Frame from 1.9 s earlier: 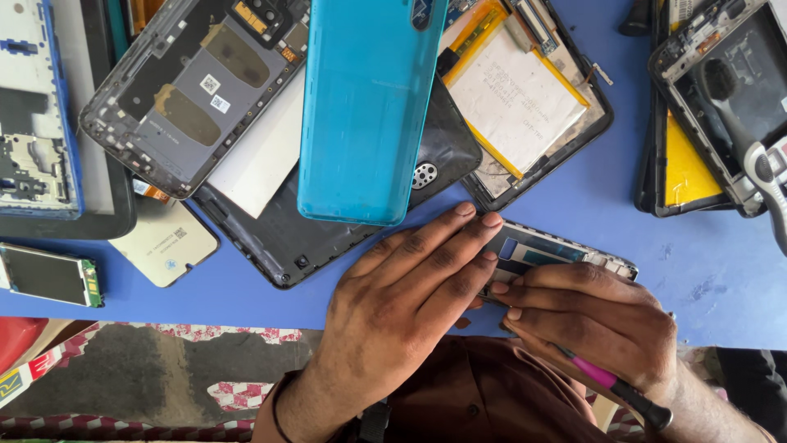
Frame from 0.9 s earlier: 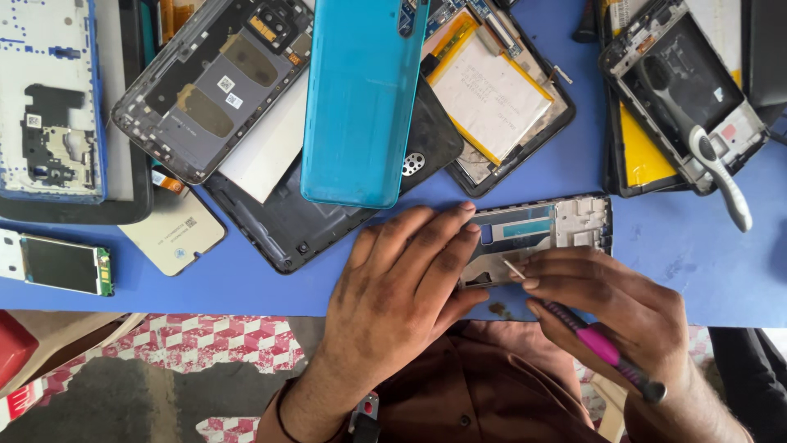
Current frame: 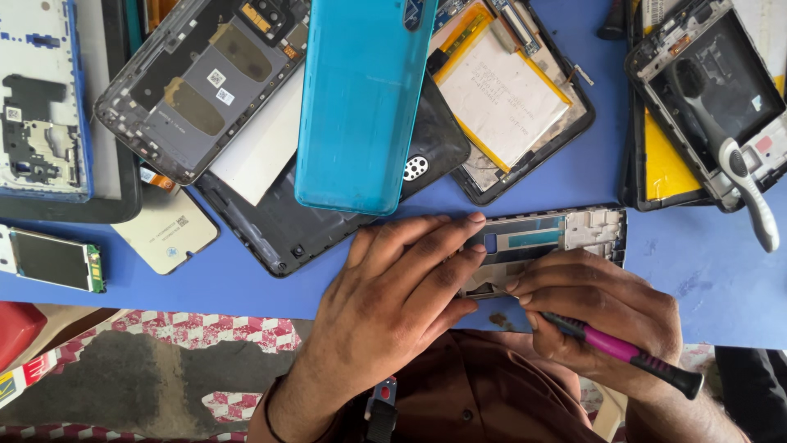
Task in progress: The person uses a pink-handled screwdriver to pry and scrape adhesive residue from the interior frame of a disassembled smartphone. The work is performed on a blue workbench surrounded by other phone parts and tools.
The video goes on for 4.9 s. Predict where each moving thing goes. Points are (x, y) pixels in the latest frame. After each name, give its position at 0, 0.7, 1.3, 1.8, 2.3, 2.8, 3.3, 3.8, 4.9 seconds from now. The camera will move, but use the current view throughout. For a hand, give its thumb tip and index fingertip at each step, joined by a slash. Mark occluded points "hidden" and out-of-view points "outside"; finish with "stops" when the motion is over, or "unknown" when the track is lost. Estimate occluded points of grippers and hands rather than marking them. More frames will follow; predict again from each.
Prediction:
left hand: (472, 312)/(476, 250) (475, 303)/(476, 256) (479, 300)/(474, 259) (479, 299)/(474, 259) (482, 294)/(472, 263) (478, 294)/(473, 262) (481, 295)/(472, 262) (477, 302)/(467, 263) (475, 297)/(466, 261)
right hand: (508, 320)/(532, 296) (512, 316)/(521, 297) (509, 318)/(517, 298) (508, 316)/(516, 297) (507, 316)/(513, 296) (507, 316)/(513, 295) (509, 317)/(515, 298) (513, 313)/(518, 291) (506, 313)/(510, 295)

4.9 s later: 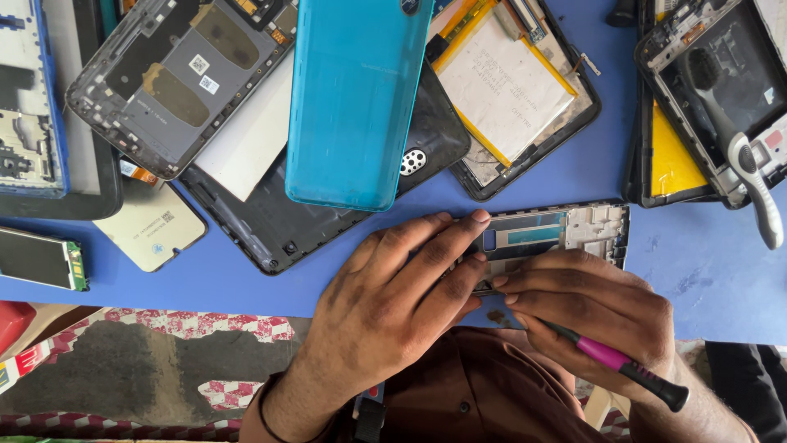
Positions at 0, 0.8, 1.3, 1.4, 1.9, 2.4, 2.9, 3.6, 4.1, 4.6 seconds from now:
pink-handled screwdriver: (589, 346) (588, 349) (594, 346) (591, 345) (588, 349) (584, 351) (624, 358) (599, 352) (599, 345) (598, 345)
right hand: (509, 313)/(514, 296) (511, 313)/(513, 297) (509, 316)/(519, 293) (511, 314)/(517, 294) (510, 311)/(515, 296) (509, 316)/(513, 298) (531, 341)/(542, 298) (519, 324)/(534, 311) (522, 315)/(531, 306) (517, 326)/(524, 306)

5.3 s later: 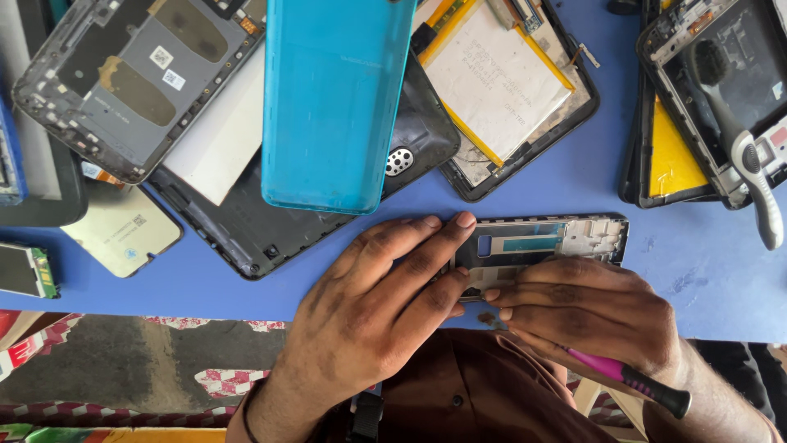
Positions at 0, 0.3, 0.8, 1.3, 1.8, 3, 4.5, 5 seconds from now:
pink-handled screwdriver: (587, 359) (587, 354) (586, 355) (584, 358) (582, 361) (586, 356) (575, 359) (607, 369)
right hand: (500, 325)/(510, 310) (510, 336)/(515, 310) (503, 324)/(513, 311) (502, 334)/(512, 314) (502, 338)/(511, 319) (506, 336)/(512, 312) (513, 350)/(505, 323) (520, 359)/(524, 328)

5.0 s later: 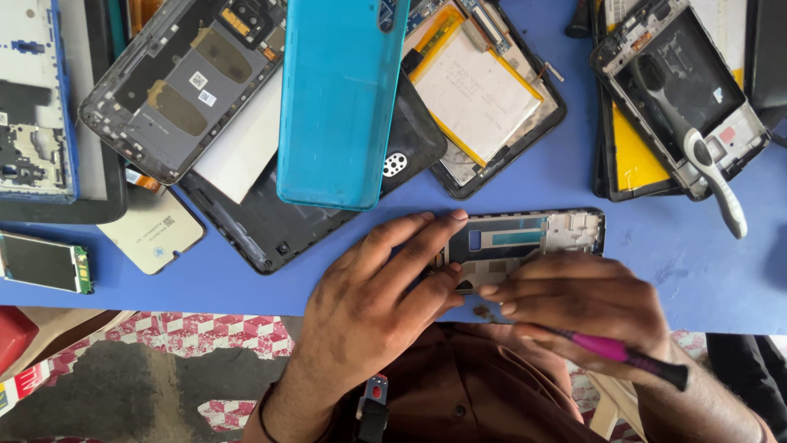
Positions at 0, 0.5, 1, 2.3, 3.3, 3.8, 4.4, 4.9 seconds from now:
pink-handled screwdriver: (583, 341) (581, 331) (576, 327) (565, 328) (564, 334) (580, 325) (563, 333) (578, 330)
left hand: (464, 296)/(442, 274) (460, 308)/(447, 273) (460, 301)/(448, 271) (445, 292)/(451, 257) (449, 301)/(455, 261) (451, 302)/(454, 264) (449, 304)/(452, 264) (446, 297)/(448, 262)
right hand: (508, 339)/(508, 309) (516, 322)/(522, 292) (503, 308)/(513, 298) (504, 319)/(507, 298) (497, 322)/(502, 301) (510, 314)/(514, 295) (495, 316)/(501, 301) (506, 322)/(510, 295)

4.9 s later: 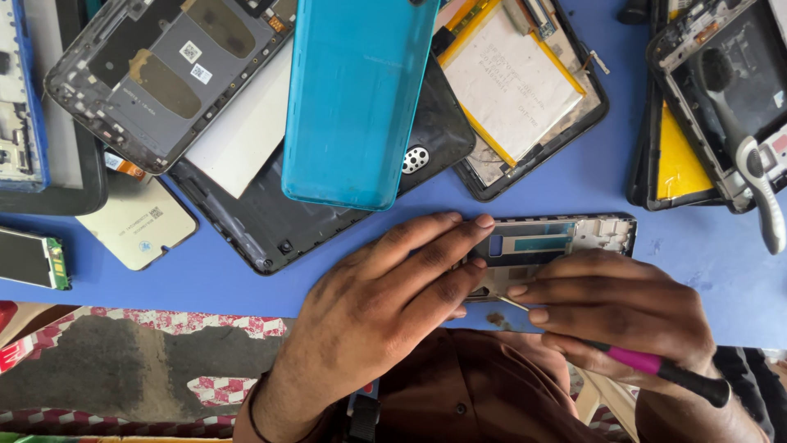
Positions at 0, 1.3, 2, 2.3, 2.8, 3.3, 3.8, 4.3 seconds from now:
pink-handled screwdriver: (614, 352) (567, 359) (563, 367) (600, 347) (588, 347) (640, 337) (653, 335) (650, 332)
smartphone inner frame with blue strip: (532, 257) (515, 255) (513, 255) (515, 255) (519, 252) (537, 258) (548, 257) (549, 259)
left hand: (465, 305)/(471, 268) (461, 291)/(472, 258) (459, 289)/(471, 259) (462, 288)/(468, 263) (465, 290)/(474, 259) (479, 309)/(481, 284) (494, 310)/(487, 303) (497, 293)/(498, 282)
right hand: (530, 336)/(537, 307) (490, 326)/(501, 306) (490, 321)/(499, 311) (519, 325)/(528, 307) (521, 320)/(532, 300) (560, 309)/(574, 286) (572, 301)/(591, 280) (575, 296)/(590, 276)

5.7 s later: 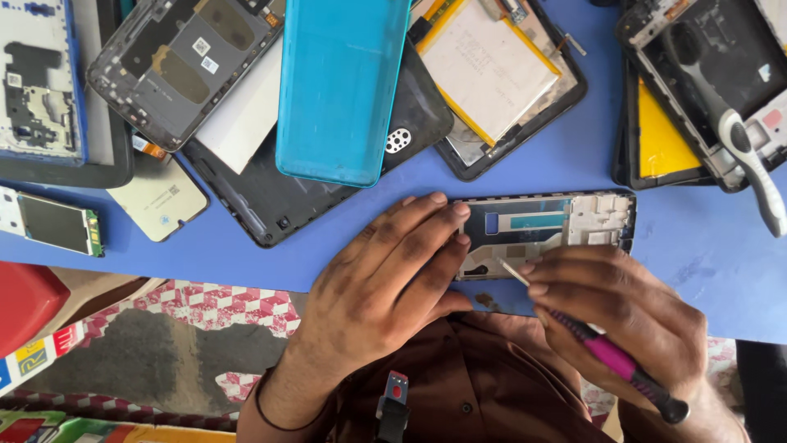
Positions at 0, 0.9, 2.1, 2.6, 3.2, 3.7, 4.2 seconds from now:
pink-handled screwdriver: (594, 343) (592, 336) (573, 338) (588, 333) (584, 337) (576, 337) (598, 338)
left hand: (470, 306)/(458, 248) (455, 291)/(457, 224) (456, 278)/(460, 223) (459, 285)/(460, 224) (458, 283)/(459, 224) (458, 281)/(459, 224) (457, 287)/(456, 224)
right hand: (524, 312)/(544, 288) (522, 308)/(525, 290) (509, 317)/(510, 297) (517, 310)/(519, 286) (512, 307)/(516, 290) (504, 304)/(510, 287) (522, 312)/(523, 288)

